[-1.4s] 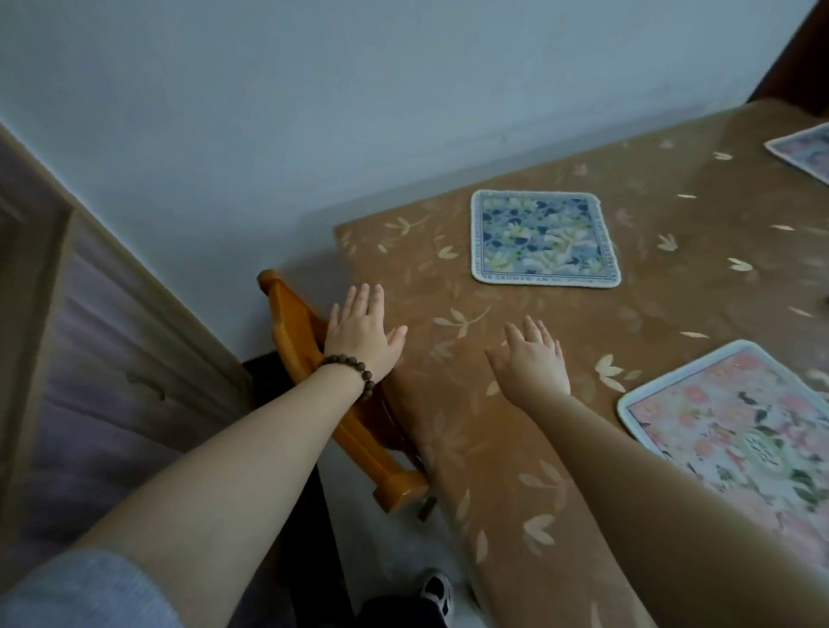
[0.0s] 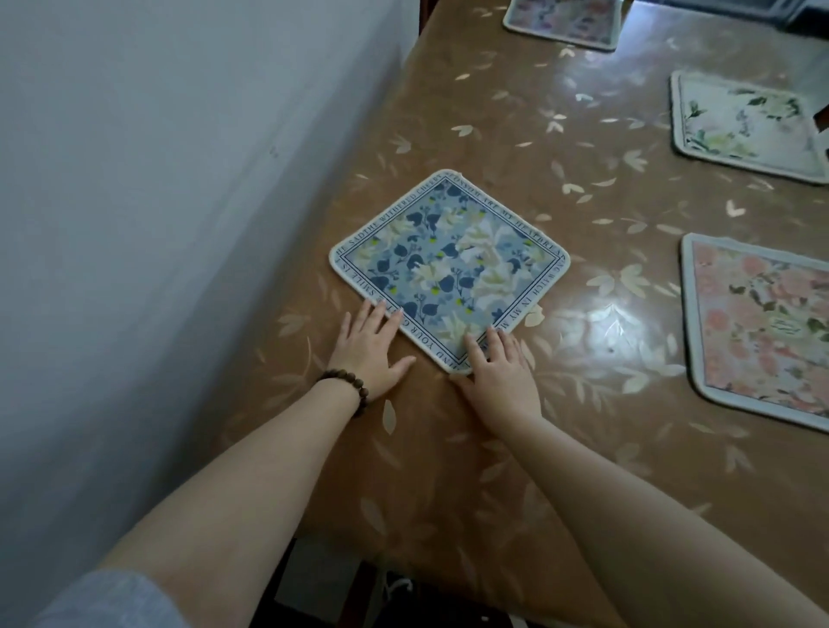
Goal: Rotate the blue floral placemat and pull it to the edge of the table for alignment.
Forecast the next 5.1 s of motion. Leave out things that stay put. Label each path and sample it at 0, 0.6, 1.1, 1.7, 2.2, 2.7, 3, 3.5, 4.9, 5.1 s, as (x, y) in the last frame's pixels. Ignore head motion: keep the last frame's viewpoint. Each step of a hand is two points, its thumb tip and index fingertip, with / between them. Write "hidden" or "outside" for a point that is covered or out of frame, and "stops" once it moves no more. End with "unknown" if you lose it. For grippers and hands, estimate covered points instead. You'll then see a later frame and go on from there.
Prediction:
blue floral placemat: (449, 265) (446, 259) (487, 314) (525, 420) (535, 470) (517, 447) (512, 444) (520, 428) (540, 468) (542, 479)
left hand: (415, 352)/(399, 305) (423, 345)/(426, 311) (430, 375)/(443, 352) (471, 491)/(477, 467) (500, 566)/(444, 463) (512, 562)/(430, 474) (489, 540)/(426, 471) (403, 447)/(373, 399) (455, 485)/(427, 418) (461, 499)/(428, 426)
right hand: (450, 371)/(469, 331) (469, 381)/(464, 365) (560, 437)/(556, 420) (588, 512)/(558, 481) (579, 548)/(580, 458) (549, 390)/(557, 335) (547, 388)/(552, 331) (586, 443)/(613, 399) (578, 514)/(618, 472) (578, 531)/(621, 486)

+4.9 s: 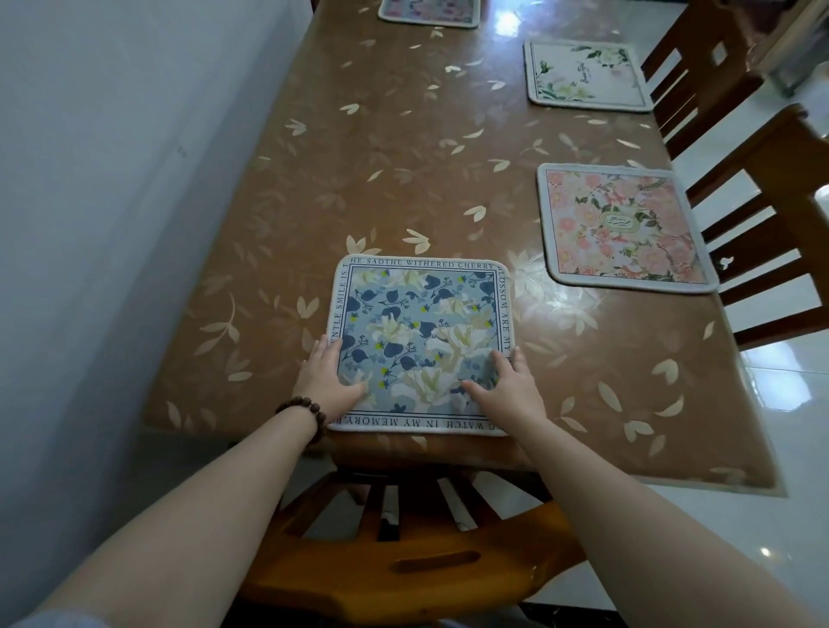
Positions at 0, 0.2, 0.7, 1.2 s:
left hand: (366, 378)/(338, 334) (371, 388)/(340, 340) (392, 448)/(349, 356) (391, 447)/(350, 358)
right hand: (462, 378)/(495, 346) (462, 389)/(497, 355) (455, 449)/(497, 361) (453, 445)/(497, 368)

